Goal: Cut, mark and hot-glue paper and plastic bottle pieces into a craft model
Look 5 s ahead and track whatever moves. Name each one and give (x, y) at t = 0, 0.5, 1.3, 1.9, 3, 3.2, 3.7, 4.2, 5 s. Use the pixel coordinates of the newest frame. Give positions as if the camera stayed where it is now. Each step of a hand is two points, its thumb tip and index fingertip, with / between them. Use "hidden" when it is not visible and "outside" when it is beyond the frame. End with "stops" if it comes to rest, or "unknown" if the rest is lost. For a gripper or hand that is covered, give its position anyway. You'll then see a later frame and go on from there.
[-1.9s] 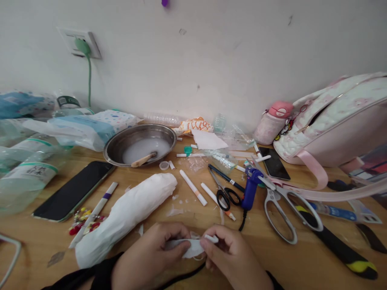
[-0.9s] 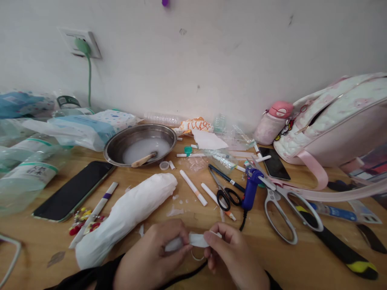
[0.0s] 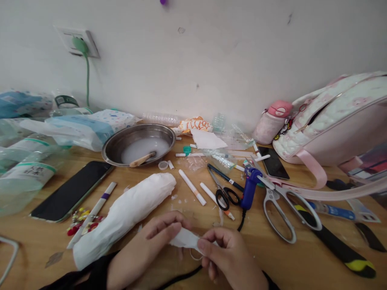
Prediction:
small white paper strip: (187, 239) (183, 250) (187, 246) (181, 241) (196, 235) stops
left hand: (187, 226)/(191, 234) (191, 274)/(190, 251) (184, 244)/(178, 251) (191, 227)/(193, 232) (194, 232)/(183, 238) (193, 228)/(182, 235) (189, 237)/(187, 248) (194, 241)/(197, 231) (198, 242)/(192, 255)
right hand: (196, 239)/(199, 251) (199, 245)/(203, 256) (190, 243)/(199, 252) (195, 239)/(202, 250) (207, 222)/(199, 237) (206, 224)/(205, 236) (205, 223)/(207, 238) (206, 224)/(203, 235) (215, 238)/(208, 229)

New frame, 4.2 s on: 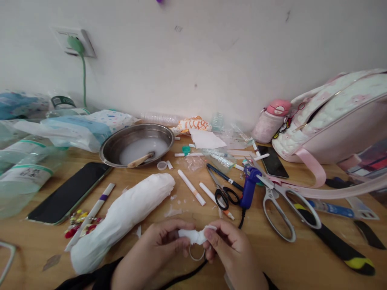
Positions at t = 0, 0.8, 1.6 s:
small white paper strip: (196, 236) (195, 236) (187, 238)
left hand: (193, 241)/(196, 232) (197, 243)/(191, 256) (194, 236)/(187, 249)
right hand: (205, 225)/(202, 236) (214, 239)/(207, 229) (197, 239)/(196, 249)

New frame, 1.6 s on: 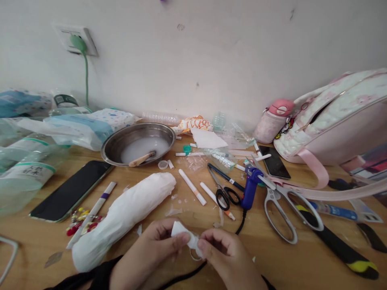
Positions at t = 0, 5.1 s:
small white paper strip: (188, 238) (170, 211)
left hand: (195, 237)/(187, 249) (168, 213)/(172, 212)

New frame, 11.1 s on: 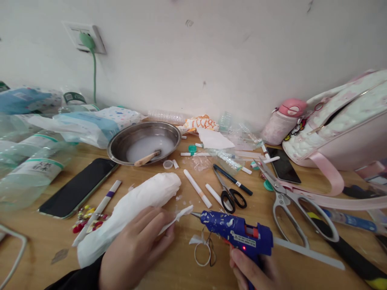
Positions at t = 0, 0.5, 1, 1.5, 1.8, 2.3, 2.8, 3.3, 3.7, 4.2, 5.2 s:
small white paper strip: (178, 217) (179, 218) (177, 216) (178, 221) (178, 224) (187, 235) (194, 251) (193, 262) (191, 249) (188, 230) (209, 262)
blue hot glue gun: hidden hidden (244, 227) (237, 224) (237, 223) (241, 221) (227, 227) (226, 226) (228, 227) (247, 218) (242, 218)
left hand: (173, 227)/(174, 227) (173, 230)/(176, 227) (180, 215)/(175, 229) (183, 220)/(174, 233) (182, 224)/(178, 232) (189, 229)/(182, 241) (198, 247)/(189, 257) (190, 265)/(198, 271) (196, 252)/(188, 250) (188, 233)/(189, 227) (193, 249)/(206, 245)

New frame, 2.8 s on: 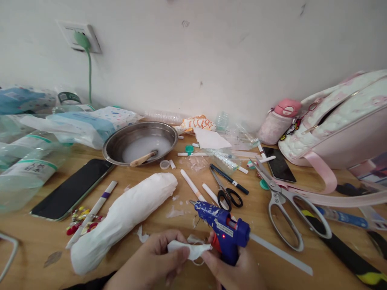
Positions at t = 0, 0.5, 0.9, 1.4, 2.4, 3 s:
small white paper strip: (190, 251) (189, 261) (187, 249) (184, 229) (205, 261) hidden
blue hot glue gun: (223, 226) (223, 225) (224, 226) (243, 217) (238, 217) hidden
left hand: (194, 246)/(185, 256) (186, 264)/(194, 270) (192, 251)/(184, 250) (184, 232)/(185, 227) (189, 248)/(203, 245) (186, 231)/(196, 224)
right hand: (201, 250)/(208, 239) (208, 241)/(211, 240) (207, 247)/(211, 241) (231, 226)/(224, 229) (223, 230)/(221, 229) unknown

